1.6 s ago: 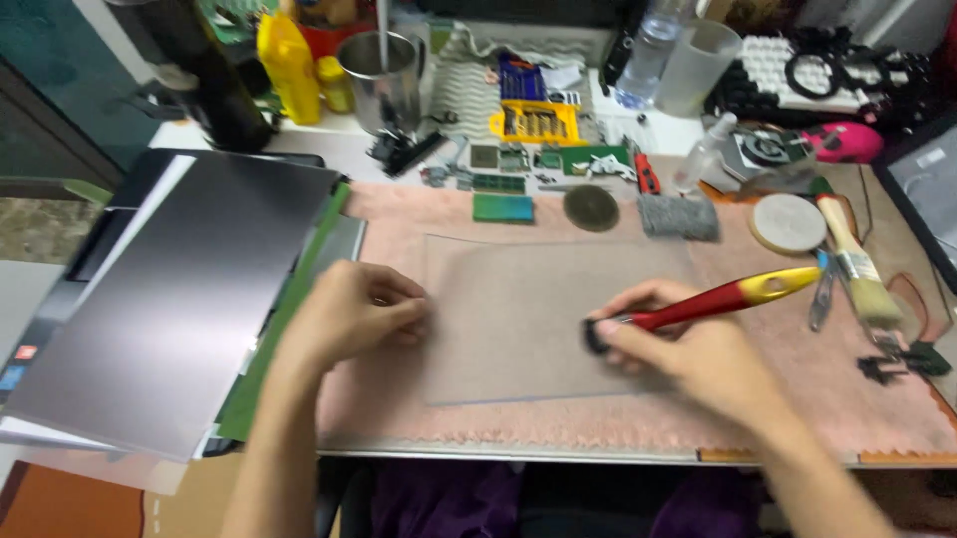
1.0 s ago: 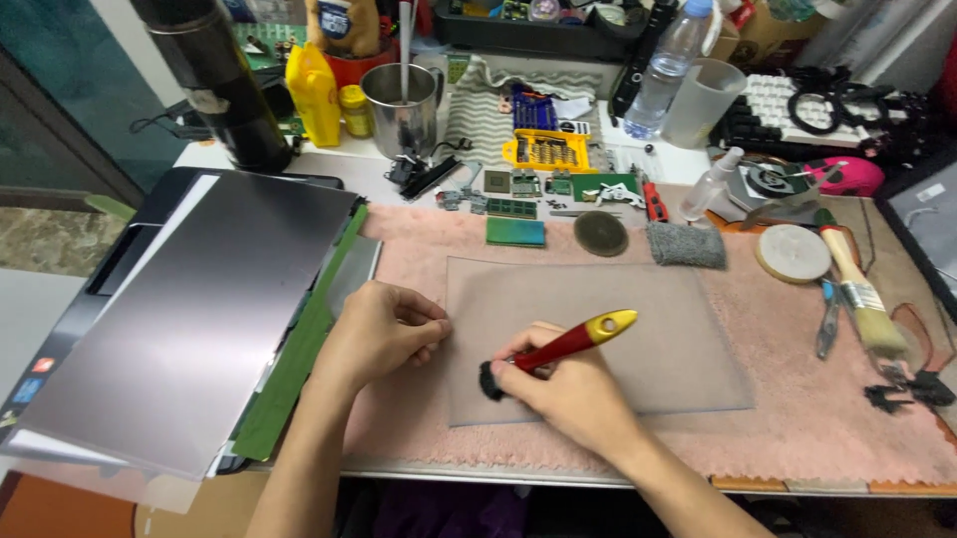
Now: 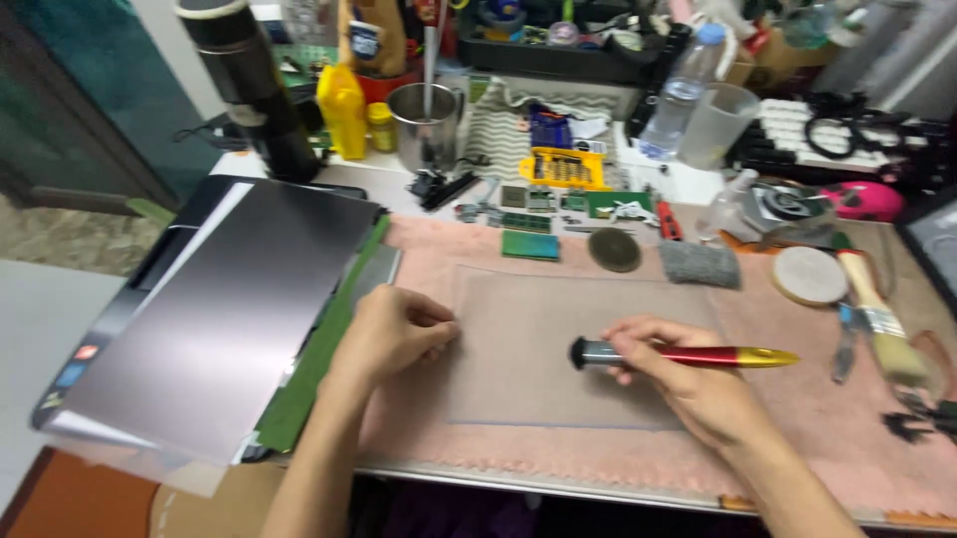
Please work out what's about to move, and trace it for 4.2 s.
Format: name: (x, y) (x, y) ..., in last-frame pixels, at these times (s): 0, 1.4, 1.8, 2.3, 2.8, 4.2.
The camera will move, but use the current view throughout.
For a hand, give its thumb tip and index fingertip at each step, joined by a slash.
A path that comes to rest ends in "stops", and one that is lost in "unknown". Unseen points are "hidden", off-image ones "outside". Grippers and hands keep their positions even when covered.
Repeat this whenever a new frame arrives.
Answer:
red and yellow handled brush: (683, 356) (823, 339) (522, 332) (688, 346) (828, 357) (839, 373)
left hand: (452, 332)/(454, 328) (457, 334)/(454, 331) (451, 337)/(458, 335) (448, 337)/(451, 341) (465, 407)/(464, 322) (449, 419)/(456, 297)
right hand: (620, 344)/(612, 347) (735, 349)/(745, 340) (465, 350)/(470, 340) (623, 359)/(624, 356) (751, 365)/(752, 360) (753, 368)/(751, 367)

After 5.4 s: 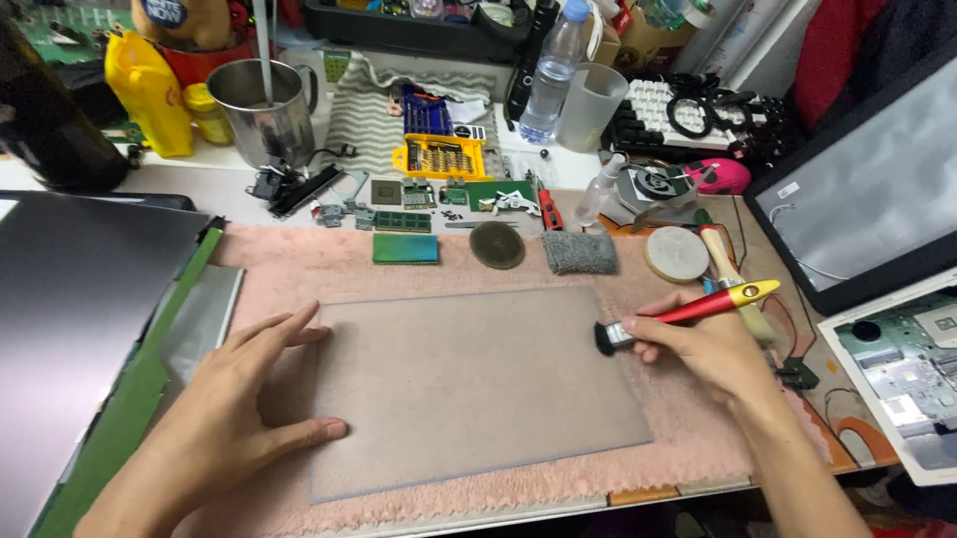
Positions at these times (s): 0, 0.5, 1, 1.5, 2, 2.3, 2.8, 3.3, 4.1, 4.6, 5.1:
red and yellow handled brush: (688, 311) (400, 299) (618, 284) (514, 269) (528, 264) (680, 272) (661, 266) (607, 278) (420, 281) (399, 294) (433, 271)
left hand: (339, 437)/(317, 306) (349, 436)/(314, 305) (348, 443)/(321, 316) (350, 437)/(333, 398) (346, 437)/(333, 404) (344, 435)/(331, 401) (344, 374)/(341, 369) (358, 375)/(343, 301) (348, 370)/(302, 274) stops
right hand: (626, 327)/(636, 319) (341, 330)/(360, 321) (566, 305)/(572, 295) (453, 294)/(463, 288) (479, 285)/(484, 277) (624, 280)/(631, 276) (591, 274)/(587, 245) (534, 286)/(540, 273) (367, 304)/(360, 297) (339, 314)/(331, 308) (377, 306)/(372, 303)

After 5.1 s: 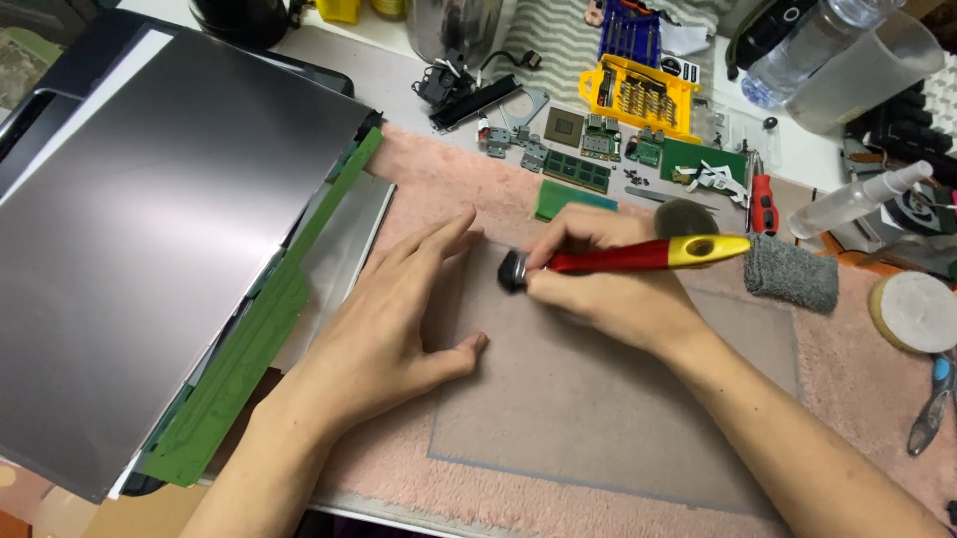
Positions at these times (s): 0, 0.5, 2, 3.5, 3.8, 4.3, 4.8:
red and yellow handled brush: (619, 259) (618, 266) (693, 285) (749, 293) (751, 306) (766, 297) (779, 309)
left hand: (480, 349)/(470, 222) (476, 350)/(473, 221) (469, 356)/(470, 224) (459, 350)/(464, 229) (463, 345)/(472, 241) (440, 340)/(455, 232) (438, 349)/(452, 234)
right hand: (534, 278)/(530, 273) (545, 268)/(532, 258) (600, 311)/(605, 305) (671, 320)/(672, 310) (669, 328)/(668, 318) (699, 312)/(700, 300) (698, 323)/(697, 316)

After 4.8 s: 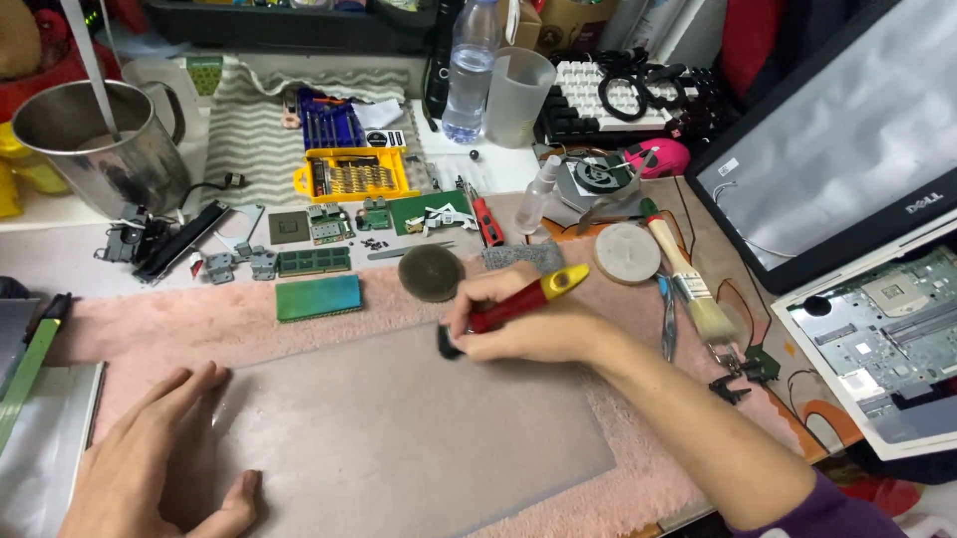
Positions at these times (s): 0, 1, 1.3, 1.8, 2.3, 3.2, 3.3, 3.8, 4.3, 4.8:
red and yellow handled brush: (511, 308) (552, 295) (564, 282) (545, 308) (301, 390) (321, 359) (322, 376) (373, 340) (396, 336) (438, 318)
left hand: (252, 490)/(215, 370) (241, 488)/(210, 363) (246, 485)/(199, 357) (264, 476)/(220, 371) (256, 483)/(204, 368) (261, 481)/(215, 368) (263, 480)/(219, 368) (264, 483)/(215, 372) stops
right hand: (460, 348)/(456, 343) (500, 324)/(497, 319) (517, 315)/(519, 309) (476, 352)/(471, 345) (237, 444)/(233, 445) (272, 407)/(276, 404) (273, 429)/(265, 423) (331, 401)/(324, 399) (332, 389)/(332, 370) (378, 383)/(372, 366)

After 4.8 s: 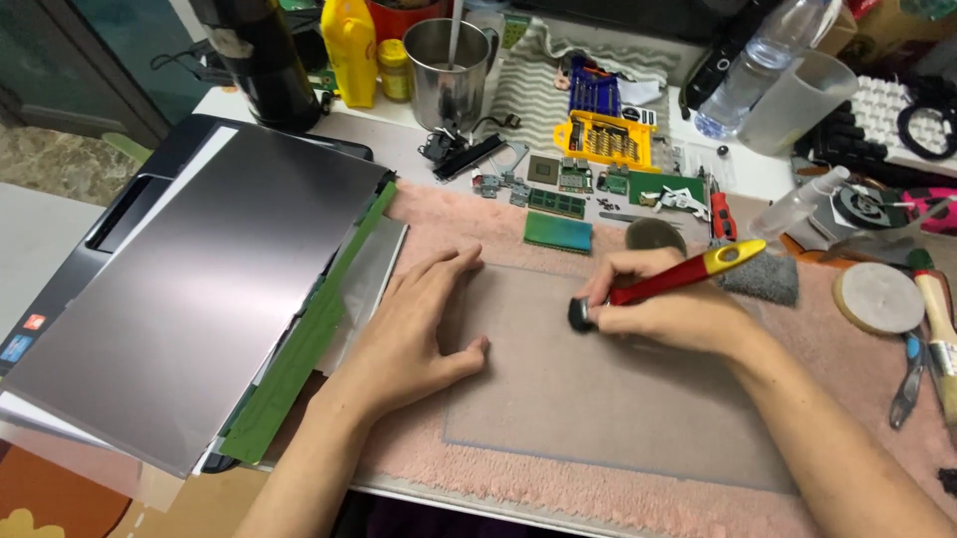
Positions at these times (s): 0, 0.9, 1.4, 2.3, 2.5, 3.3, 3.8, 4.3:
red and yellow handled brush: (664, 281) (675, 289) (702, 290) (715, 302) (738, 291) (751, 289) (792, 312) (833, 301)
left hand: (484, 353)/(478, 258) (482, 351)/(481, 256) (475, 352)/(475, 252) (476, 356)/(477, 263) (472, 356)/(475, 262) (464, 356)/(466, 258) (470, 358)/(471, 259) (484, 357)/(482, 262)
right hand: (588, 317)/(586, 302) (609, 313)/(607, 307) (644, 332)/(639, 320) (653, 324)/(649, 316) (688, 331)/(681, 321) (692, 319)/(692, 312) (726, 348)/(720, 339) (768, 327)/(759, 304)

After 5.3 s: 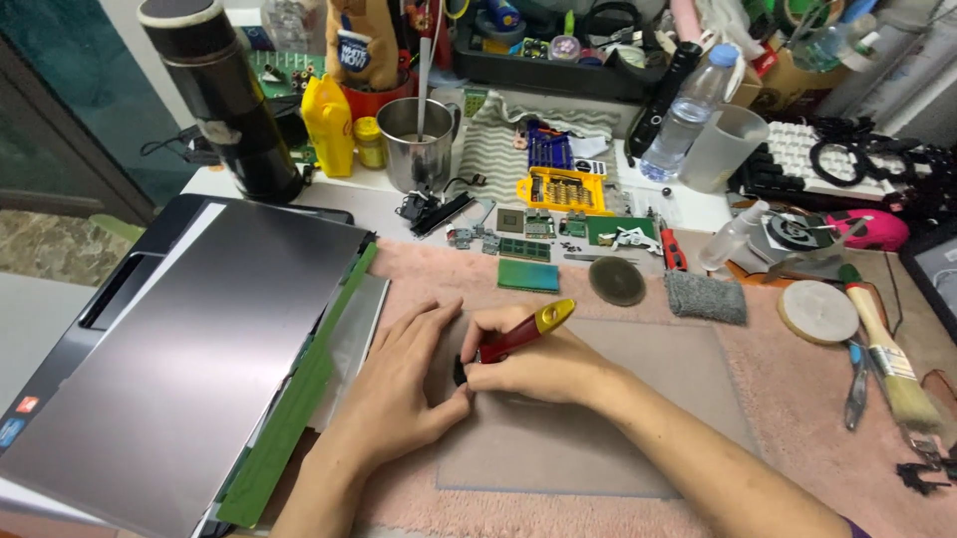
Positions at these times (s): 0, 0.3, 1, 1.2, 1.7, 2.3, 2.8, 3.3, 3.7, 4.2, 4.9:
red and yellow handled brush: (513, 339) (522, 342) (567, 340) (569, 332) (593, 325) (616, 327) (622, 315) (642, 329) (666, 323) (686, 325) (720, 330)
right hand: (472, 382)/(469, 372) (486, 378)/(483, 373) (524, 379)/(524, 372) (534, 359)/(528, 354) (560, 369)/(559, 364) (581, 372)/(577, 367) (592, 352)/(596, 349) (604, 371)/(598, 363) (625, 365)/(618, 354) (631, 350)/(634, 347) (662, 351)/(655, 345)

